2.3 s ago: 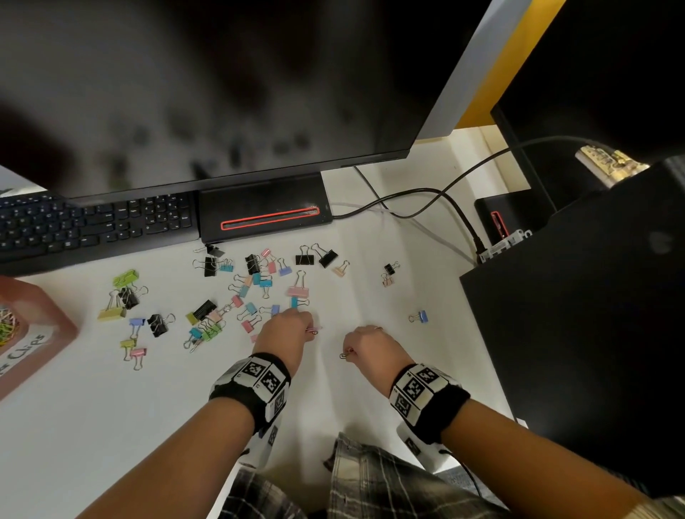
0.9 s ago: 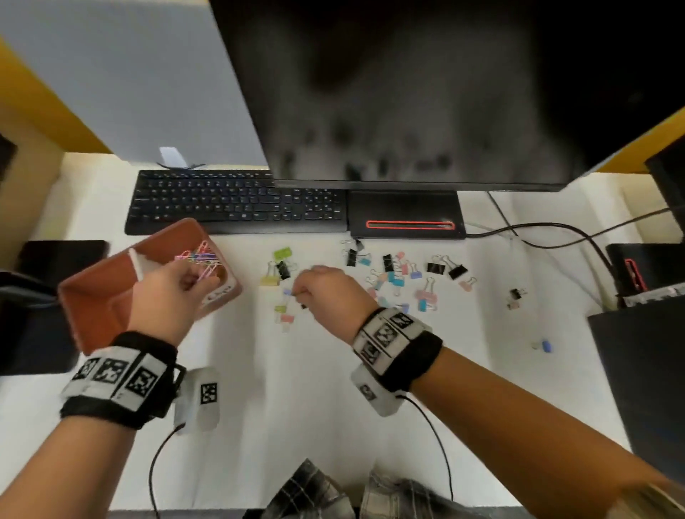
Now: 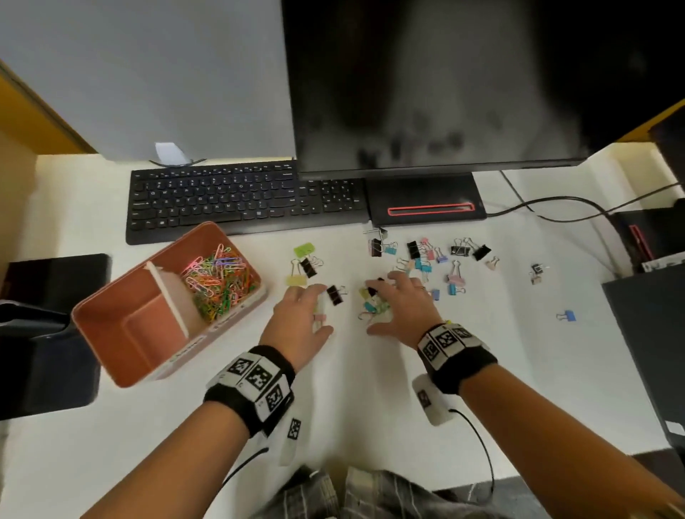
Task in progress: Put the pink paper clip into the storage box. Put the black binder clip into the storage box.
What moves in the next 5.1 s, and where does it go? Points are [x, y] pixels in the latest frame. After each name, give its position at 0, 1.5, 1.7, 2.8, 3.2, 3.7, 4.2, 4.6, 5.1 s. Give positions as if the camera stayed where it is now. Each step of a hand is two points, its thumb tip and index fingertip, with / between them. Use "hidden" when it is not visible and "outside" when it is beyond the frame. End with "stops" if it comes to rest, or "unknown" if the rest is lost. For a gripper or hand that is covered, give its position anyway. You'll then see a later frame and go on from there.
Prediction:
black binder clip: [374, 288] [295, 303] [154, 329] hidden hidden hidden hidden hidden hidden
yellow binder clip: hidden [198, 318] [189, 317] [143, 308] [143, 308] hidden hidden hidden hidden
black binder clip: [308, 268] [308, 268] [308, 268] [323, 276] [321, 277] [129, 312] hidden hidden hidden
black binder clip: [376, 247] [376, 247] [376, 247] [378, 263] [379, 269] [179, 312] hidden hidden hidden
left hand: [330, 323]/[326, 287] [233, 319]/[228, 313] [100, 301]/[113, 313] [323, 282]/[327, 268] [326, 283]/[324, 265] [141, 322]/[128, 299] [239, 328]/[251, 307] [335, 318]/[347, 277] [331, 315]/[335, 295]
right hand: [368, 328]/[370, 283] [300, 311]/[288, 304] [163, 337]/[140, 330] [369, 265]/[369, 258] [370, 275]/[369, 267] [174, 334]/[162, 314] [297, 306]/[299, 269] [367, 345]/[353, 288] [369, 298]/[364, 299]

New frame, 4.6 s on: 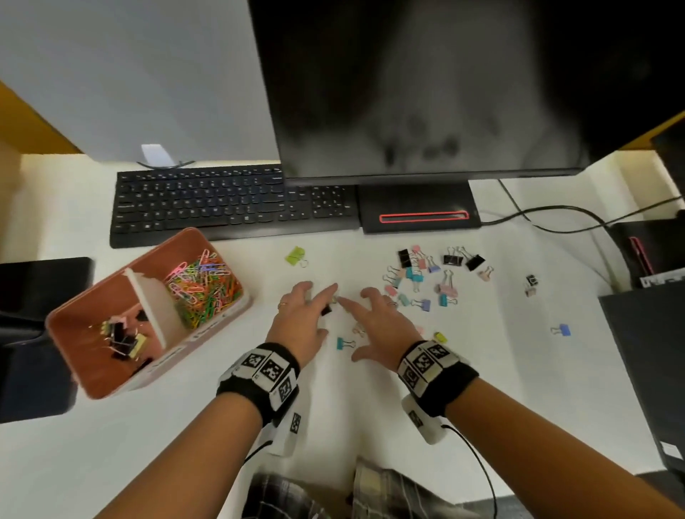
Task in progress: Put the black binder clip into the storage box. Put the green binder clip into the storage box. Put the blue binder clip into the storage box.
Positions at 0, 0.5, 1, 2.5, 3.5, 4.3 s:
black binder clip: [325, 309] [316, 311] [264, 312] hidden hidden hidden
yellow binder clip: [356, 308] [357, 308] [309, 299] hidden hidden hidden
lime green binder clip: [294, 256] [294, 256] [294, 256] [294, 256] [297, 255] [141, 317]
green binder clip: hidden hidden hidden [381, 319] [381, 318] [213, 315]
left hand: [321, 327]/[335, 286] [317, 324]/[323, 304] [262, 326]/[269, 300] [339, 339]/[342, 326] [302, 264]/[300, 240] [133, 328]/[129, 318]
right hand: [354, 356]/[341, 297] [356, 308]/[351, 308] [305, 308]/[294, 296] [379, 325]/[370, 315] [381, 320]/[367, 308] [208, 334]/[201, 316]

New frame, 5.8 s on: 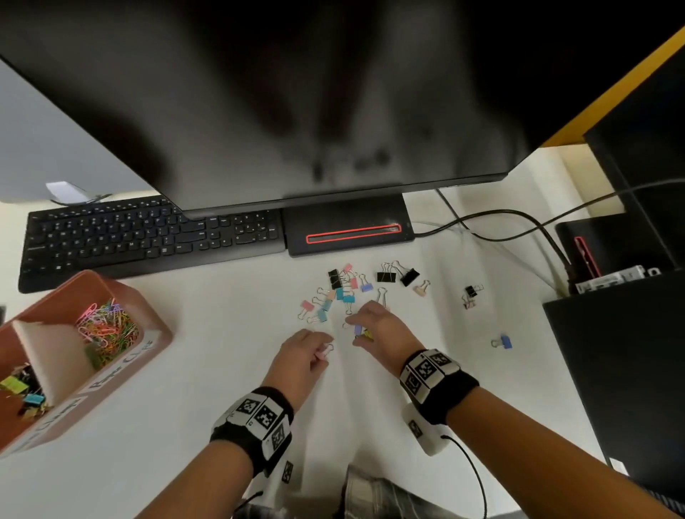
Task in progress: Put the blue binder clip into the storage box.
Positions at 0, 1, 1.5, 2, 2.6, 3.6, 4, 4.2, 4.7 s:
pink binder clip: [323, 350] [296, 321] [252, 352] [20, 402] hidden hidden hidden hidden hidden
blue binder clip: [348, 299] [333, 318] [301, 351] [127, 376] hidden hidden hidden hidden hidden
blue binder clip: hidden hidden hidden hidden [224, 384] [275, 346] [174, 352] [6, 394] hidden
blue binder clip: [376, 321] [376, 321] [376, 321] [376, 321] [376, 321] [351, 327] [260, 342] [92, 383] hidden
left hand: [321, 360]/[333, 343] [294, 332]/[301, 321] [259, 359]/[261, 353] [42, 407]/[33, 397] [78, 364]/[80, 334] [280, 351]/[292, 334] [182, 358]/[181, 335] [24, 403]/[7, 379] [5, 367]/[18, 353]
right hand: [355, 341]/[346, 320] [338, 326]/[336, 311] [302, 358]/[304, 342] [129, 385]/[125, 371] [182, 344]/[185, 313] [350, 333]/[337, 319] [257, 352]/[238, 337] [90, 393]/[58, 379] [123, 356]/[116, 321]

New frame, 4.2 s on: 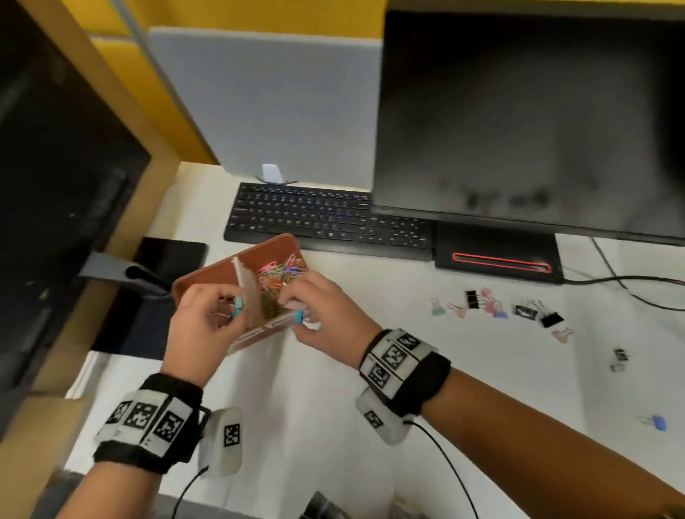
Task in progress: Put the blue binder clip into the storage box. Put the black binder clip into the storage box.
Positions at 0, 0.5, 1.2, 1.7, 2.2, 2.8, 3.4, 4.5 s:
light blue binder clip: [438, 309] [438, 309] [438, 309] [432, 316] [383, 332] [239, 311] hidden hidden
black binder clip: [472, 299] [472, 299] [472, 299] [470, 330] [438, 343] [295, 297] hidden hidden
left hand: [244, 317]/[244, 294] [257, 285]/[268, 277] [465, 322]/[459, 293] [440, 326]/[446, 317] [396, 341]/[401, 335] [269, 307]/[266, 296] [276, 288]/[287, 282] [489, 309]/[499, 299]
right hand: [295, 324]/[282, 305] [314, 305]/[315, 276] [466, 306]/[473, 281] [469, 332]/[463, 325] [435, 351]/[432, 341] [294, 307]/[291, 297] [366, 318]/[361, 303] [577, 339]/[562, 332]

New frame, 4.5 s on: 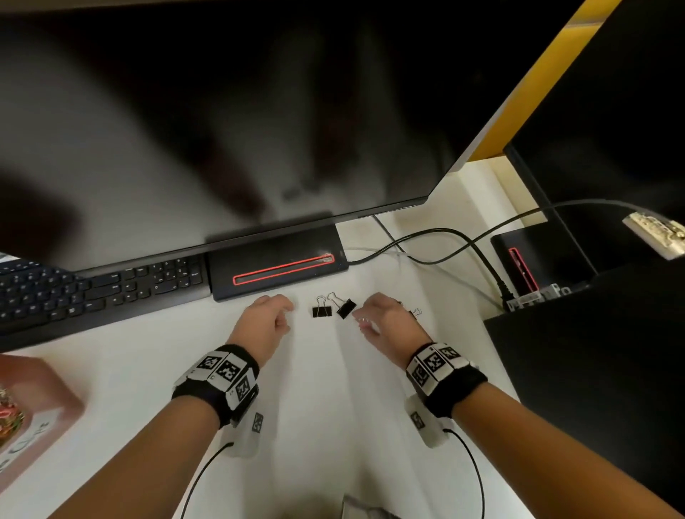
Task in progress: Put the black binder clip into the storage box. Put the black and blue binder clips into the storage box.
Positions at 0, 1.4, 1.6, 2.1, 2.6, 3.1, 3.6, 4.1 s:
black binder clip: [322, 310] [285, 343] [251, 363] outside hidden hidden hidden hidden
black binder clip: [346, 308] [341, 314] [313, 348] outside hidden hidden hidden hidden
small black binder clip: [410, 315] [410, 315] [410, 315] [410, 315] [410, 315] [410, 315] [415, 316] [316, 342]
blue binder clip: [447, 365] [447, 365] [447, 365] [447, 365] [447, 365] [447, 365] [445, 357] [374, 354]
left hand: [284, 325]/[292, 309] [286, 348]/[279, 347] [251, 371]/[241, 370] outside outside [345, 359]/[355, 325] [405, 335]/[412, 332] [323, 354]/[327, 355]
right hand: [365, 324]/[355, 319] [337, 325]/[334, 323] [310, 361]/[307, 358] outside outside [436, 382]/[438, 346] [439, 362]/[437, 358] [366, 359]/[365, 358]

